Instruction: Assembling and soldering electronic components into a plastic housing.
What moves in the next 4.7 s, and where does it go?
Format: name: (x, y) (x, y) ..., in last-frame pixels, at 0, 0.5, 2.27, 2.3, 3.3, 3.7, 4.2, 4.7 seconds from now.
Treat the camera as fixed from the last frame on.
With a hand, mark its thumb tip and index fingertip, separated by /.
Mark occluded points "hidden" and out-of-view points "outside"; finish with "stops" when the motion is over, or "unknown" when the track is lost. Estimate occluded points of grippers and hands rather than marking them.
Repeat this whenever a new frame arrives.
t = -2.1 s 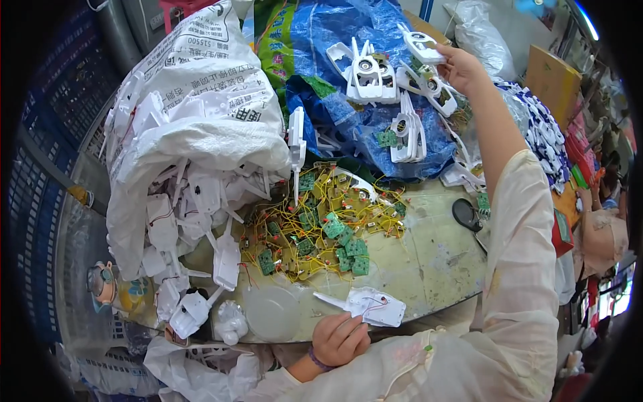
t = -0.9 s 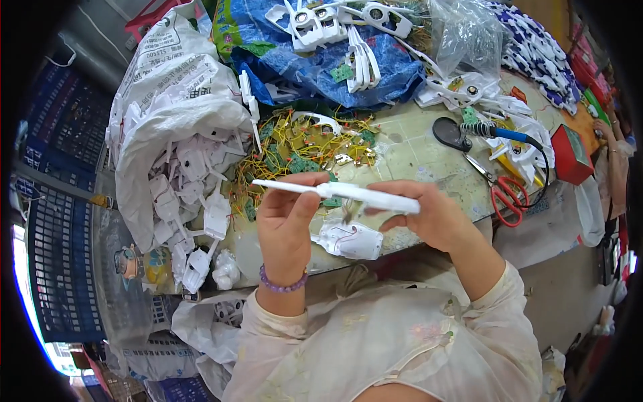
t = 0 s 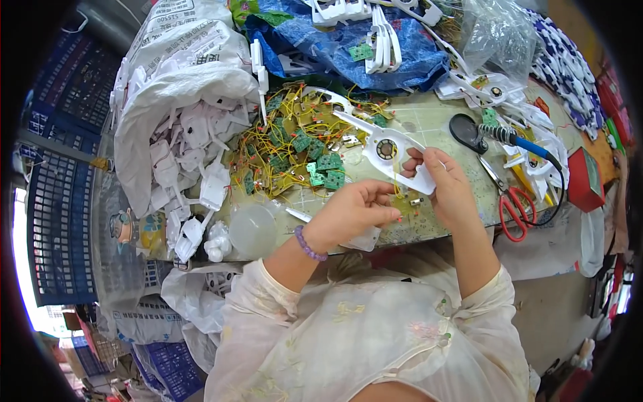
white front housing with speaker: (390, 152) (400, 167) stops
small green circuit board: (404, 204) (397, 195) (404, 198) (404, 198) (404, 197) (407, 188) stops
left hand: (395, 211)/(396, 191) (387, 190)/(385, 180) (368, 223)/(370, 212) (369, 221)/(370, 211) (374, 215)/(371, 212) (386, 207)/(381, 204) (390, 216)/(390, 211) (391, 210)/(393, 203)
right hand: (428, 149)/(411, 151) (417, 185)/(425, 160) (371, 244)/(375, 232) (372, 242)/(378, 230) (402, 215)/(413, 197) (413, 198)/(417, 187) (405, 221)/(407, 213) (516, 136)/(524, 130)

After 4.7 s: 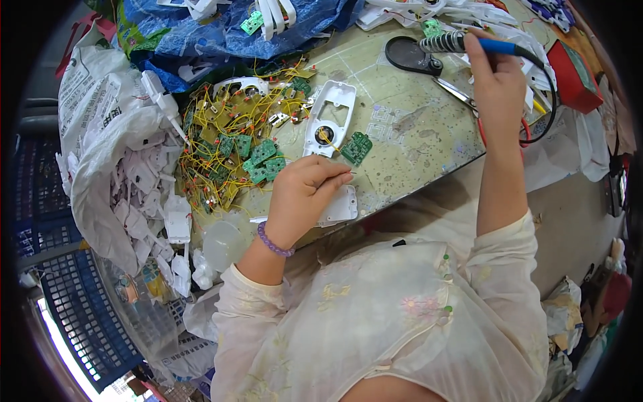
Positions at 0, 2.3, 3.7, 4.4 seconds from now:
blue-handled soldering iron: (488, 45) (420, 213) (424, 218) (443, 169)
right hand: (468, 42)/(479, 33) (420, 233)/(426, 220) (424, 241)/(429, 229) (446, 206)/(457, 180)

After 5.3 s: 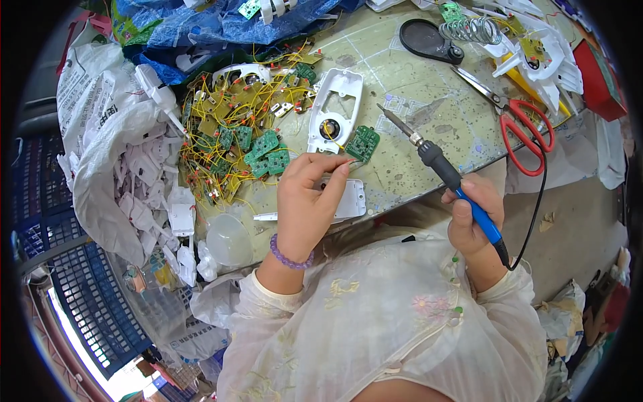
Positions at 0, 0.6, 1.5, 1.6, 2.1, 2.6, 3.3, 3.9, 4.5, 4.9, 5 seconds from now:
blue-handled soldering iron: (451, 180) (410, 114) (393, 121) (407, 119) (455, 219) (442, 216) (439, 215) (445, 213) stops
left hand: (345, 167)/(344, 160) (356, 181)/(354, 170) (362, 163)/(357, 160) (359, 165)/(355, 162) (349, 167)/(349, 162) stops
right hand: (451, 203)/(463, 182) (399, 133)/(398, 109) (377, 144)/(374, 114) (389, 141)/(393, 108) (463, 239)/(460, 221) (443, 232)/(441, 218) (441, 234)/(442, 216) (449, 232)/(449, 211) (452, 234)/(450, 213) (455, 233)/(455, 212) (455, 234)/(455, 211)

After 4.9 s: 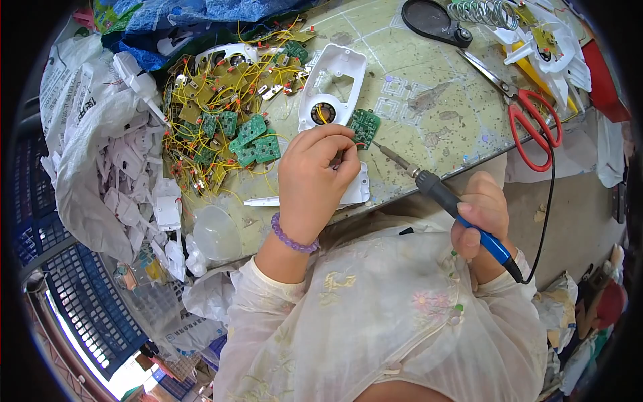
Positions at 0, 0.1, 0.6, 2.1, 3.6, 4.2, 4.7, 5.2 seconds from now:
white front housing with speaker: (330, 93) (330, 93) (341, 84) (334, 108) (317, 180) (218, 291) hidden hidden
white back housing with red wires: (353, 188) (353, 188) (353, 188) (353, 188) (318, 203) (223, 298) hidden hidden
small green circuit board: (363, 128) (362, 127) (360, 127) (319, 164) hidden hidden hidden hidden
blue-handled soldering iron: (452, 204) (453, 204) (503, 195) (532, 25) stops
left hand: (349, 152)/(348, 148) (347, 150)/(346, 145) (327, 103)/(325, 91) (309, 188)/(303, 178) (329, 205)/(281, 159) (200, 298)/(206, 291) (205, 277)/(207, 284) (174, 214)/(173, 216)
right hand: (460, 229)/(461, 207) (459, 231)/(462, 206) (523, 220)/(521, 184) (351, 74)/(347, 65) (356, 183)/(336, 165) (425, 140)/(417, 85) (401, 171)/(396, 119) (365, 209)/(349, 192)

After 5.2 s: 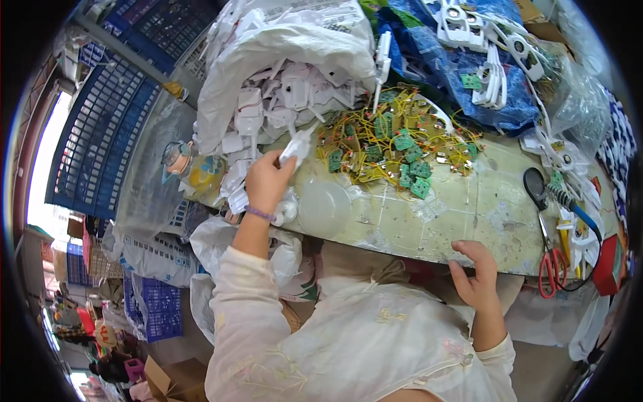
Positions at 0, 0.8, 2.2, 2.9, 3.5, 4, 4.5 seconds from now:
white back housing with red wires: (296, 149) (426, 235) (431, 240) (439, 244) stops
white front housing with speaker: hidden hidden outside (469, 161) (469, 177) stops
small green circuit board: hidden hidden hidden (425, 188) (450, 199) (464, 212) (460, 217)
left hand: (296, 161)/(284, 161) (420, 296)/(420, 275) (410, 247)/(416, 235) (430, 202)/(428, 181) (441, 209)/(448, 195) (448, 212)/(465, 195) (446, 217)/(449, 198)
right hand: (453, 263)/(460, 245) (425, 264)/(442, 218) outside (497, 161)/(477, 167) (457, 206)/(461, 194) (474, 215)/(469, 205) (469, 220)/(468, 211)

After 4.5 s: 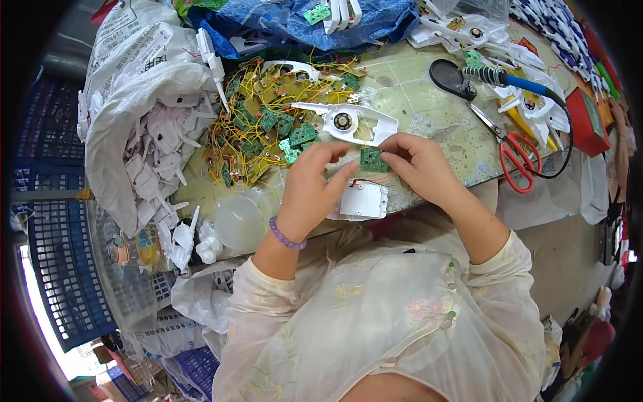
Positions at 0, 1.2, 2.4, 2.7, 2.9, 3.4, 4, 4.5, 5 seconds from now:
blue-handled soldering iron: (514, 81) (514, 81) (514, 81) (514, 81) (514, 81) (514, 81) (514, 81) (519, 82) (490, 205)
white front housing with speaker: (351, 123) (368, 111) (386, 116) stops
small green circuit board: (374, 159) (385, 148) (392, 161) (392, 161) (392, 159) (392, 151) stops
left hand: (354, 169)/(347, 148) (339, 138)/(342, 107) (373, 192)/(379, 181) (374, 187)/(373, 178) (373, 183)/(372, 175) (377, 178)/(376, 171) (383, 172)/(382, 164) stops
right hand: (386, 157)/(381, 147) (400, 147)/(401, 141) (393, 198)/(395, 187) (394, 201)/(396, 191) (403, 170)/(411, 159) (401, 160)/(399, 137) (461, 121)/(482, 112) (517, 70)/(523, 69) (509, 246)/(509, 220)

